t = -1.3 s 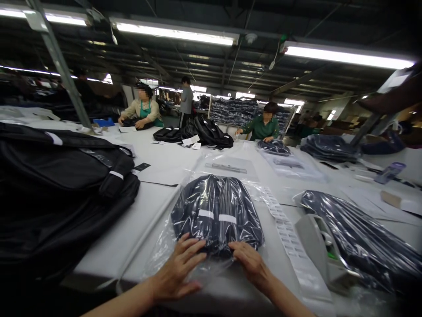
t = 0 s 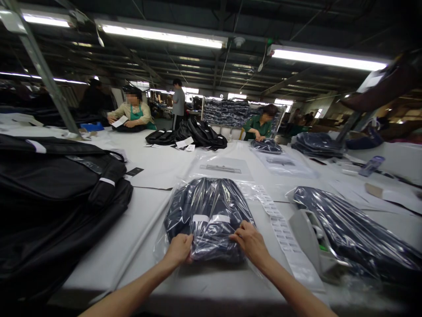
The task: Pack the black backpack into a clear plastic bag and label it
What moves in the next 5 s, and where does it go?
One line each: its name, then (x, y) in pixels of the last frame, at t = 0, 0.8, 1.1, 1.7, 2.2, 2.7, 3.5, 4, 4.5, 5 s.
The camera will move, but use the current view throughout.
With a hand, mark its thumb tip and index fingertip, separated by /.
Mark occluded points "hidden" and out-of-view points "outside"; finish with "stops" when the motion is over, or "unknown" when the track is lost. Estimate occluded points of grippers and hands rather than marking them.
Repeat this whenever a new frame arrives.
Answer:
left hand: (194, 233)/(191, 249) (194, 232)/(190, 249) (195, 230)/(189, 248) (194, 231)/(190, 248) (197, 229)/(192, 249) (195, 226)/(193, 249) (157, 245)/(160, 256) unknown
right hand: (232, 234)/(235, 240) (267, 250)/(262, 253) (265, 232)/(264, 246) (247, 234)/(249, 217) (207, 234)/(208, 242) (201, 236)/(205, 242) (202, 234)/(206, 240) (203, 234)/(204, 236) (206, 224)/(208, 233) (218, 206)/(215, 211)

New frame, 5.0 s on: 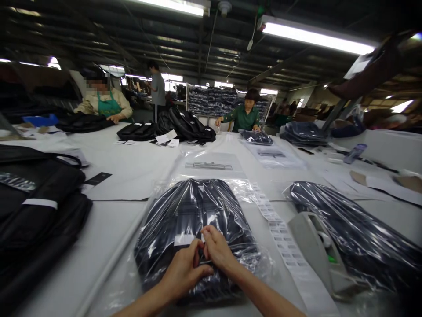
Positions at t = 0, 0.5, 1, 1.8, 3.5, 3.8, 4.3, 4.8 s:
left hand: (211, 272)/(205, 257) (211, 265)/(210, 272) (209, 249)/(204, 264) (210, 249)/(209, 251) unknown
right hand: (206, 225)/(203, 230) (263, 266)/(260, 260) (255, 243)/(254, 253) (222, 285)/(212, 264) (368, 272)/(360, 278) (374, 297)/(369, 306) unknown

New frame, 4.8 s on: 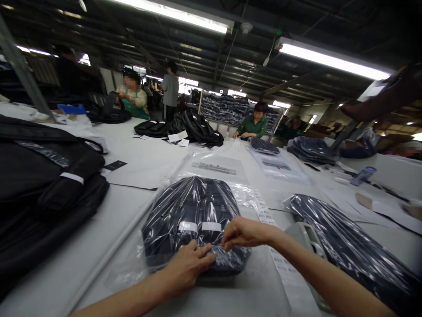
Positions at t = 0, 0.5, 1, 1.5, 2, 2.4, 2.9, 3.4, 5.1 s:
left hand: (202, 267)/(215, 260) (195, 271)/(214, 259) (199, 267)/(219, 258) (205, 266)/(218, 260) (191, 290)/(201, 264) (153, 274)/(158, 253) (154, 244)/(148, 257) (143, 255)/(150, 244) unknown
right hand: (227, 251)/(223, 255) (216, 248)/(215, 249) (236, 215)/(238, 213) (258, 240)/(262, 231) (194, 273)/(196, 233) (193, 269)/(197, 254) (197, 243)/(198, 254) (193, 245)/(195, 254) (343, 271)/(343, 279)

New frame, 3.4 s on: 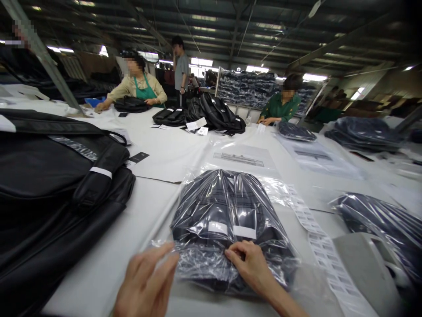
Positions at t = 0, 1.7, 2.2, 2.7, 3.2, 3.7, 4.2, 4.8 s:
right hand: (227, 251)/(230, 260) outside outside unknown

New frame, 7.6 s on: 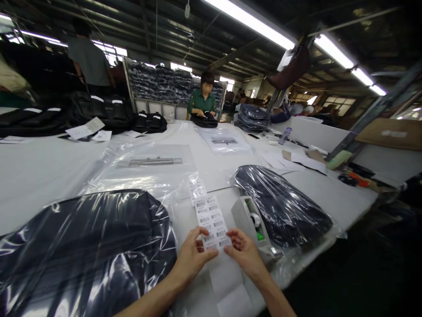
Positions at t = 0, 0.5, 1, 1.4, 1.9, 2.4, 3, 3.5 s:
black backpack in clear plastic bag: (89, 253) (89, 253) (89, 253) (89, 253) (89, 253) (100, 283) (115, 258) (122, 253)
strip of barcode labels: (212, 224) (205, 225) (206, 222) (208, 222) (213, 224) (211, 211) stops
small white barcode sticker: (224, 242) (222, 242) (224, 240) (224, 237) (231, 227) (196, 219) (86, 227) (89, 226)
left hand: (215, 246)/(205, 232) (214, 245)/(216, 243) (216, 246)/(213, 241) (216, 238)/(209, 251) (228, 266)/(220, 254) (145, 254)/(152, 232) outside/(102, 276) (67, 272)/(84, 230)
right hand: (224, 247)/(227, 236) (224, 245)/(222, 237) (224, 241)/(222, 242) (225, 239)/(223, 238) (240, 229)/(240, 229) (184, 223)/(189, 215) (86, 224)/(92, 223) (98, 224)/(102, 224)

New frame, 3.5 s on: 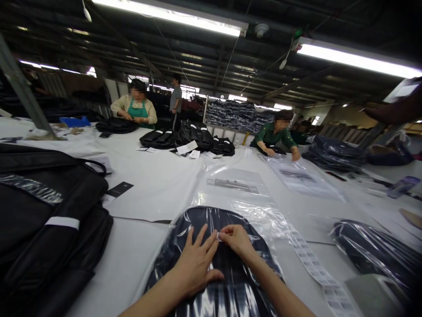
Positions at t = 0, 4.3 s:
black backpack in clear plastic bag: (214, 267) outside
left hand: (224, 278)/(222, 240) (295, 260)/(285, 228)
right hand: (219, 235)/(220, 235) (375, 260)/(363, 242)

